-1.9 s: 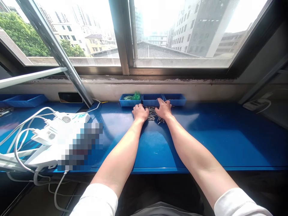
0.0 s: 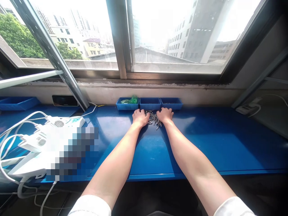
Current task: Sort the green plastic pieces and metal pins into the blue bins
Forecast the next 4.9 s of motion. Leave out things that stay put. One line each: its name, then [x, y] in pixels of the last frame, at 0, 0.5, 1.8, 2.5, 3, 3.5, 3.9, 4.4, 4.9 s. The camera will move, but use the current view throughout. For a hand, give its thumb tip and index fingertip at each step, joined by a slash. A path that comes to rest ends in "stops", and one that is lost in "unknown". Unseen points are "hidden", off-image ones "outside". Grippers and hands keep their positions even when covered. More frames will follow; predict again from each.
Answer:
small metal pin: hidden hidden [153, 110] [152, 109] [157, 103] [165, 100] hidden hidden hidden
left hand: [149, 113]/[145, 112] [145, 113]/[144, 111] [153, 112]/[153, 112] [148, 109]/[150, 111] [146, 108]/[143, 105] [144, 112]/[143, 109] [144, 114]/[145, 110] [147, 114]/[148, 111] [149, 114]/[149, 111]
right hand: [159, 111]/[161, 111] [164, 113]/[163, 109] [154, 107]/[153, 106] [153, 107]/[154, 113] [160, 106]/[159, 104] [161, 110]/[164, 101] [158, 112]/[157, 110] [155, 114]/[155, 115] [154, 113]/[155, 115]

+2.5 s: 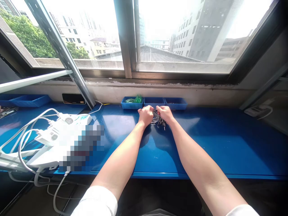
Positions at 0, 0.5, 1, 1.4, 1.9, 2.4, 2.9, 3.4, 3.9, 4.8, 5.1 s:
small metal pin: [155, 109] [160, 102] [169, 99] hidden hidden hidden hidden hidden hidden hidden hidden
left hand: [151, 109]/[153, 111] [149, 107]/[147, 104] [148, 111]/[146, 108] [148, 113]/[149, 109] [150, 113]/[151, 110] [152, 113]/[152, 110] [153, 113]/[153, 111] [153, 113]/[153, 111] [153, 114]/[154, 111] [157, 112]/[157, 108] [156, 110]/[155, 108]
right hand: [156, 106]/[158, 112] [163, 106]/[163, 103] [164, 110]/[167, 101] [162, 111]/[160, 110] [158, 113]/[158, 115] [157, 113]/[159, 114] [159, 113]/[161, 113] [159, 113]/[159, 114] [159, 113]/[162, 114] [158, 104]/[158, 105] [157, 104]/[157, 107]

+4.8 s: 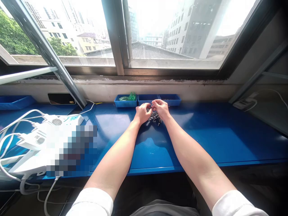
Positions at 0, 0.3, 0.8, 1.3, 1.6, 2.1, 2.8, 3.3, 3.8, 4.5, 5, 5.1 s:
small metal pin: [152, 105] [150, 105] [150, 105] [155, 99] hidden hidden hidden hidden hidden hidden hidden hidden
left hand: [152, 109]/[152, 105] [150, 107]/[150, 106] [150, 108]/[151, 108] [145, 107]/[144, 104] [146, 109]/[146, 107] [146, 109]/[146, 108] [149, 111]/[149, 111] [149, 109]/[150, 106] [148, 107]/[150, 105] [147, 107]/[147, 104] [145, 111]/[146, 108] [145, 111]/[146, 109]
right hand: [152, 100]/[152, 102] [151, 101]/[151, 104] [150, 104]/[151, 104] [155, 104]/[155, 99] [152, 107]/[155, 99] [155, 109]/[154, 109] [151, 111]/[150, 111] [152, 106]/[150, 106] [151, 105]/[151, 108] [154, 103]/[152, 104] [153, 108]/[155, 98] [153, 109]/[155, 99]

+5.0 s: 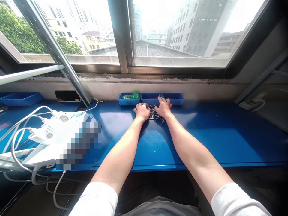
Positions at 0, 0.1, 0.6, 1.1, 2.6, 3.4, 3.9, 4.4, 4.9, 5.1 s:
right hand: [156, 106]/[158, 97] [156, 108]/[158, 97] [154, 109]/[155, 108] [153, 109]/[153, 109] [154, 102]/[156, 108] [157, 101]/[156, 102] [163, 104]/[166, 97] [153, 109]/[152, 108] [152, 109]/[151, 109] [153, 109]/[151, 110]

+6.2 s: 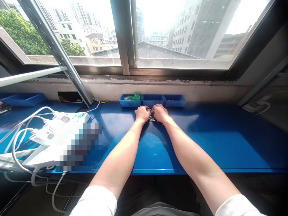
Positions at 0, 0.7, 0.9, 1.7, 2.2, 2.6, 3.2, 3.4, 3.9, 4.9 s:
small metal pin: hidden [152, 106] [163, 98] hidden hidden hidden hidden hidden hidden hidden
small metal pin: hidden hidden hidden hidden hidden [153, 107] [152, 106] [153, 106] [161, 99] hidden
left hand: [149, 109]/[150, 109] [149, 105]/[150, 107] [147, 106]/[146, 106] [149, 111]/[149, 110] [150, 110]/[149, 110] [152, 107]/[153, 107] [150, 106]/[152, 107] [150, 106]/[152, 106] [146, 107]/[147, 105] [145, 108]/[145, 106]
right hand: [155, 112]/[153, 111] [155, 105]/[154, 106] [163, 105]/[164, 100] [152, 113]/[152, 110] [153, 111]/[152, 112] [155, 107]/[154, 109] [155, 104]/[154, 107] [157, 104]/[155, 107] [163, 103]/[162, 100] [154, 109]/[153, 106]

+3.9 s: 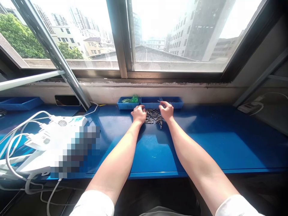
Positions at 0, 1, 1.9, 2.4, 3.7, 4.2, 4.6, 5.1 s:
small metal pin: hidden hidden [152, 111] [151, 109] [168, 98] hidden hidden hidden
left hand: [144, 109]/[145, 107] [143, 111]/[143, 109] [144, 112]/[146, 109] [149, 111]/[151, 109] [142, 110]/[144, 107] [143, 112]/[144, 110] [144, 112]/[145, 110] [150, 111]/[150, 108]
right hand: [161, 106]/[160, 103] [152, 112]/[151, 109] [154, 111]/[152, 110] [153, 110]/[153, 109] [166, 108]/[169, 100] [164, 107]/[164, 104] [154, 113]/[155, 113] [155, 108]/[154, 109]

